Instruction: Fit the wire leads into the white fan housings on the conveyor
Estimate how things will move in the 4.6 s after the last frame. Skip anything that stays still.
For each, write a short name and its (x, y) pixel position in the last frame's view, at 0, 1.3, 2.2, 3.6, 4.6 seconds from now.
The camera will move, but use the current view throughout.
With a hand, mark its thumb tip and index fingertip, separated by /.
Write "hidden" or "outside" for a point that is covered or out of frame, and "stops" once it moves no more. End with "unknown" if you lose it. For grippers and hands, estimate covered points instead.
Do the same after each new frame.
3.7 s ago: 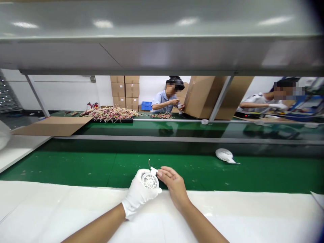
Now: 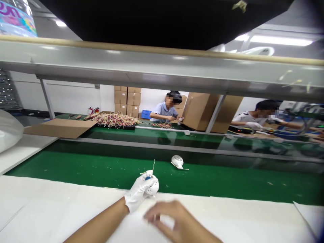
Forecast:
white fan housing with blue center and wire leads: (151, 184) (155, 195) (154, 192) (157, 192) (159, 193)
left hand: (155, 178)/(157, 182) (163, 186)/(160, 177) (158, 183)/(155, 174) (159, 180)/(159, 171) (160, 185)/(154, 170)

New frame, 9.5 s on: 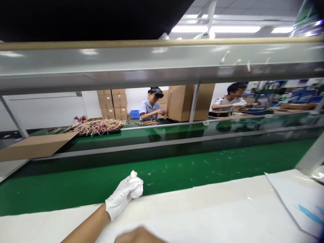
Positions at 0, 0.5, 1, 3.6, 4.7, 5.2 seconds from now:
white fan housing with blue center and wire leads: (136, 187) (133, 184) (136, 188) (142, 195) stops
left hand: (138, 182)/(137, 182) (143, 188)/(130, 168) (143, 192)/(131, 170) unknown

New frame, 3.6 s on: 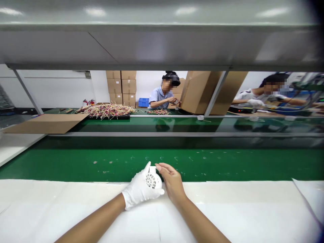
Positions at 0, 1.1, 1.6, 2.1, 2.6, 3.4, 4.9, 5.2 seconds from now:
white fan housing with blue center and wire leads: (153, 180) (152, 183) (153, 181) (152, 179) (152, 182) (148, 173) (141, 166) (141, 166)

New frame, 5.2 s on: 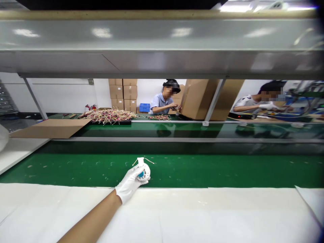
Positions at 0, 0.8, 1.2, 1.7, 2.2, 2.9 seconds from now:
white fan housing with blue center and wire leads: (143, 171) (145, 175) (146, 177) (147, 177) (149, 180) (152, 186)

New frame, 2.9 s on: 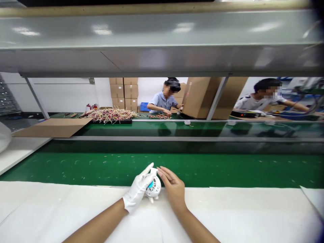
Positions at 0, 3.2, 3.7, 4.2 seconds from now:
left hand: (155, 174)/(152, 163) (157, 173)/(156, 168) stops

